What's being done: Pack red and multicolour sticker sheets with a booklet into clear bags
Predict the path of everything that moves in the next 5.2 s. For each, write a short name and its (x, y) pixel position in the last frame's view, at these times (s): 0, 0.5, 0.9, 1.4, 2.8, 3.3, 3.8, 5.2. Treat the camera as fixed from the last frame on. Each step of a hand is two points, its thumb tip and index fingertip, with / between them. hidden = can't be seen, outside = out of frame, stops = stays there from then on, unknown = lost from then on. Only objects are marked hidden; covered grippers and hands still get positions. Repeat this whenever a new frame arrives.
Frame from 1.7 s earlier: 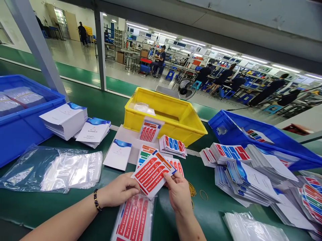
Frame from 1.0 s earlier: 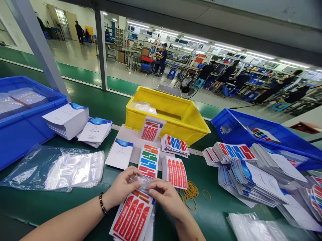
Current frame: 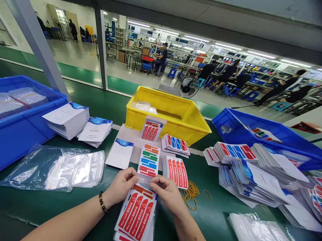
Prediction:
sticker sheets and booklet set: (137, 213) (137, 214) (136, 214) (134, 219) (136, 211) (132, 221) outside (160, 163)
clear plastic bag: (138, 208) (138, 208) (137, 208) (135, 213) (137, 212) (133, 228) outside (162, 168)
stack of filled clear bags: (134, 228) (134, 228) (134, 228) (134, 228) (137, 235) outside outside (164, 174)
left hand: (142, 177)/(136, 181) (143, 179)/(137, 183) (143, 179)/(139, 183) (145, 185)/(142, 189) unknown
right hand: (149, 183)/(150, 187) (150, 182)/(152, 188) (149, 182)/(151, 188) (144, 185)/(145, 191) (139, 205)/(140, 186) (129, 208)/(134, 190) (143, 231)/(153, 190) (163, 176)/(157, 165)

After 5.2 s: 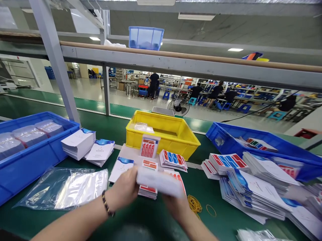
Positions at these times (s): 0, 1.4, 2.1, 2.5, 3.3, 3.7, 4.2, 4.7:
sticker sheets and booklet set: (158, 177) (149, 150) stops
clear plastic bag: (158, 178) (150, 147) hidden hidden hidden hidden hidden hidden
stack of filled clear bags: (158, 181) (149, 148) stops
clear plastic bag: hidden hidden (86, 190) (88, 188) (131, 201) (141, 206) (139, 217) (144, 217)

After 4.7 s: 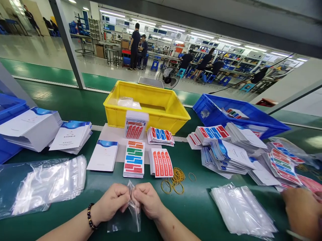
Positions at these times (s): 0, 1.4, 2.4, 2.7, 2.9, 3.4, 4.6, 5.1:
clear plastic bag: (126, 213) (119, 220) (94, 221) (110, 230) (122, 236) stops
white and blue booklet: (103, 155) (103, 155) (126, 174) (130, 198) (127, 209) (128, 210) (128, 194) (128, 195)
multicolour sticker sheet: (134, 157) (134, 157) (134, 157) (134, 157) (134, 157) (134, 160) (126, 193) (125, 194)
left hand: (133, 194)/(122, 210) (129, 208)/(131, 216) (107, 173)/(131, 176) (123, 188)/(133, 183) (125, 201)/(136, 193) (123, 202)/(135, 194) (126, 176)/(133, 178) (127, 176)/(132, 179)
right hand: (132, 190)/(138, 205) (119, 184)/(116, 187) (137, 185)/(123, 184) (149, 174)/(141, 171) (140, 172)/(135, 164) (138, 174)/(136, 170) (162, 169)/(161, 167) (161, 176)/(157, 171)

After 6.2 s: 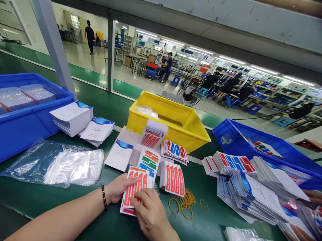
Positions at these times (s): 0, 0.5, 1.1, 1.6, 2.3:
clear plastic bag: (153, 224) (153, 224) (130, 219) (126, 220) (134, 214)
white and blue booklet: (137, 193) (141, 204) (159, 183) (154, 190) hidden
multicolour sticker sheet: (133, 195) (139, 205) (157, 180) (152, 188) hidden
red sticker sheet: (136, 188) (138, 201) (154, 181) (151, 185) (132, 218)
left hand: (141, 180)/(145, 181) (145, 192)/(148, 194) (143, 196)/(141, 201) (143, 198)/(140, 202) (143, 191)/(142, 185)
right hand: (137, 206)/(129, 200) (153, 188)/(150, 181) (167, 178)/(165, 172) (163, 181)/(164, 173) (146, 194)/(144, 189)

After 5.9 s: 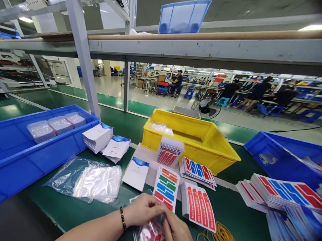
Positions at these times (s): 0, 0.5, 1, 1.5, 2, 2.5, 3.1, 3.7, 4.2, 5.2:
clear plastic bag: (148, 224) (149, 226) (151, 230) (153, 230) (149, 234) (141, 237) (139, 236) hidden hidden (156, 225)
white and blue booklet: (136, 173) (136, 173) (136, 173) (136, 173) (136, 173) (135, 171) (157, 212) (158, 233) (157, 230) (156, 207)
multicolour sticker sheet: (166, 187) (166, 187) (166, 187) (166, 187) (166, 187) (166, 187) (166, 187) (166, 187) (165, 186) (156, 202)
left hand: (163, 210)/(158, 218) (161, 211)/(155, 219) (159, 217)/(152, 220) (156, 214)/(160, 215) outside outside (155, 203)/(165, 204) (157, 223)/(163, 237) (156, 226)/(160, 233) (154, 183)/(162, 196)
right hand: (164, 218)/(156, 203) (161, 215)/(158, 224) (167, 210)/(167, 216) (168, 219)/(165, 224) (158, 203)/(151, 201) (140, 185)/(137, 183) (181, 218)/(173, 208) (171, 204)/(167, 199) (169, 203)/(164, 197) (161, 223)/(156, 221)

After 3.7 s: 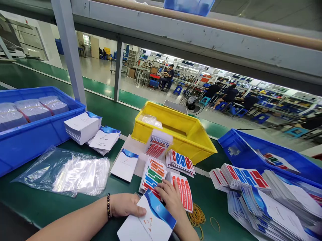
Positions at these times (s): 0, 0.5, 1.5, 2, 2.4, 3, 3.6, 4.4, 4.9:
clear plastic bag: hidden hidden (150, 222) (150, 222) (150, 222) (150, 222) (150, 222) (142, 219) (149, 213)
white and blue booklet: (146, 222) (144, 218) (144, 197) (146, 203) (146, 202) (146, 202) (150, 208) (160, 204) (147, 222)
multicolour sticker sheet: (153, 177) (153, 176) (144, 193) (145, 201) (145, 200) (144, 203) (148, 203) (158, 199) (144, 220)
red sticker sheet: (183, 191) (183, 191) (183, 191) (181, 189) (181, 189) (154, 191) (148, 204) (156, 200) (143, 219)
left hand: (146, 213)/(149, 223) (143, 215)/(147, 219) (143, 174)/(151, 186) (149, 185)/(149, 194) (150, 186)/(150, 195) (147, 182)/(152, 191) (152, 199)/(155, 202) (152, 208)/(149, 211) (150, 197)/(149, 201)
right hand: (157, 192)/(154, 188) (156, 192)/(152, 187) (149, 211)/(144, 209) (177, 200)/(177, 194) (178, 202)/(178, 196) (162, 206)/(153, 197) (165, 196)/(164, 185) (169, 193)/(169, 184) (156, 208)/(150, 198)

